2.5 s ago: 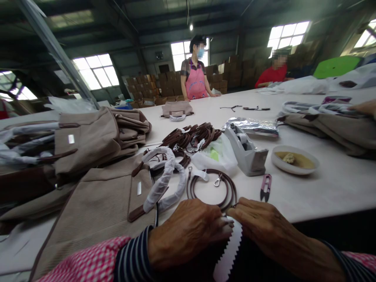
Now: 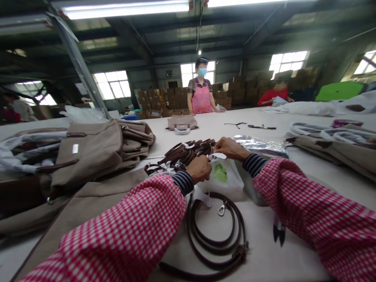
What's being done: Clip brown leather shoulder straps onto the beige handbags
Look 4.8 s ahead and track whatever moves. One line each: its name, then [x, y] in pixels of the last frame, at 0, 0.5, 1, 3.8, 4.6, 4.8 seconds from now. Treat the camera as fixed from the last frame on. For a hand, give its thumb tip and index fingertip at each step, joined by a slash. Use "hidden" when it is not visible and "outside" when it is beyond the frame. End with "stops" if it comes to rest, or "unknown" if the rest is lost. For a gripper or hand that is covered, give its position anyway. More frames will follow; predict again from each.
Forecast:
white serrated paper strip: [216, 157] [198, 159] [212, 132] hidden hidden hidden
left hand: [209, 170]/[208, 177] [192, 162]/[182, 166] [184, 123]/[185, 132] [226, 185]/[221, 165] [226, 185]/[219, 174] [225, 185]/[218, 174]
right hand: [216, 153]/[217, 156] [216, 156]/[205, 151] [197, 150]/[203, 153] [216, 164]/[221, 165] [204, 149]/[208, 151] [214, 163]/[214, 163]

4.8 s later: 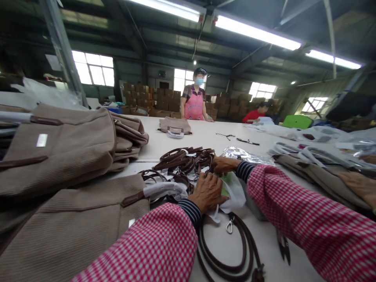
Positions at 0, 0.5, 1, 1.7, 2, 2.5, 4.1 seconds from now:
white plastic bag with green patch: [228, 191] [229, 190] [228, 191] [224, 191] stops
left hand: [228, 198]/[220, 186] [228, 198]/[220, 187] [227, 199]/[220, 187] [218, 192]/[219, 186] [216, 191]/[218, 184] [212, 189]/[215, 184] [145, 211]/[152, 201]
right hand: [216, 173]/[215, 174] [215, 159]/[208, 159] [220, 162]/[216, 162] [216, 167]/[213, 164] [218, 166]/[217, 165] unknown

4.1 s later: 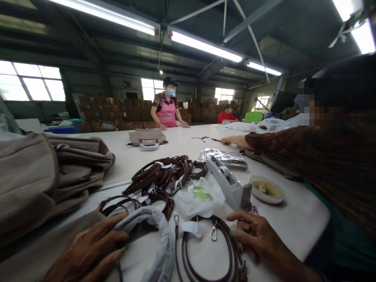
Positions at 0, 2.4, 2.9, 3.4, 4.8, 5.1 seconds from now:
beige handbag with wrapped handles: [59, 239] [59, 239] [59, 239] outside outside outside
left hand: [114, 252]/[124, 235] [137, 273]/[141, 264] outside outside/[158, 264] outside unknown
right hand: [229, 229]/[227, 223] [235, 236]/[229, 229] unknown

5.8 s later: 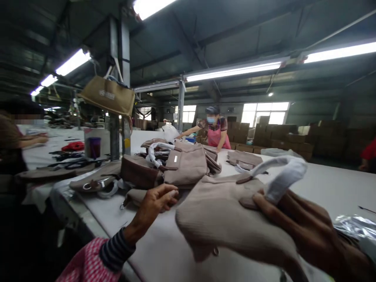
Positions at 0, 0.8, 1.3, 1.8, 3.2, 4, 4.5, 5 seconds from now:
beige handbag with wrapped handles: [235, 219] [247, 162] stops
beige handbag with wrapped handles: [186, 164] [185, 166] [182, 170] [184, 241] [179, 269] [179, 274] outside outside
left hand: [175, 190]/[177, 190] [171, 178]/[164, 176] [160, 165]/[161, 154] [198, 167]/[204, 154] [181, 197]/[181, 188] [215, 200]/[209, 200] [213, 197]/[209, 202] [219, 218]/[226, 220]
right hand: [269, 203]/[248, 190] [216, 165]/[216, 170] [213, 192]/[210, 189] [240, 251]/[226, 248] outside [226, 221]/[222, 221] [227, 226]/[227, 233] outside

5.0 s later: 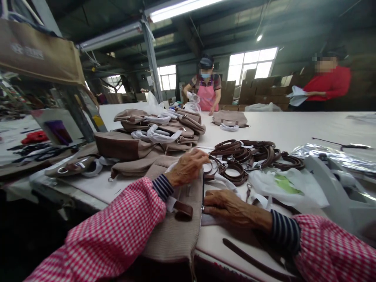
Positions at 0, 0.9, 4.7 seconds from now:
beige handbag with wrapped handles: [175, 218] [168, 217] [161, 212]
left hand: [201, 168]/[207, 167] [190, 179]/[192, 187] [187, 167]/[183, 172]
right hand: [202, 210]/[207, 217] [199, 195]/[201, 197] [182, 173]/[181, 172]

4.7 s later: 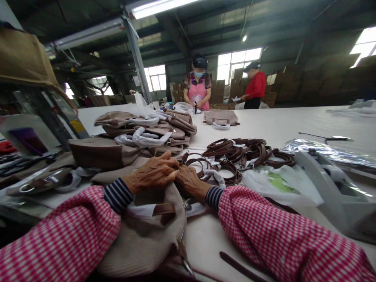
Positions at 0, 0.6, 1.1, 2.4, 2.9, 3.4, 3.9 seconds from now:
beige handbag with wrapped handles: [150, 226] [151, 225] [146, 232] [152, 240] [154, 234] [149, 233] [156, 232]
right hand: [173, 179]/[173, 177] [181, 185]/[179, 187] [182, 193]/[183, 197] [182, 195]/[180, 201] [188, 198]/[179, 194] [182, 204]/[181, 201] [203, 174]/[196, 175]

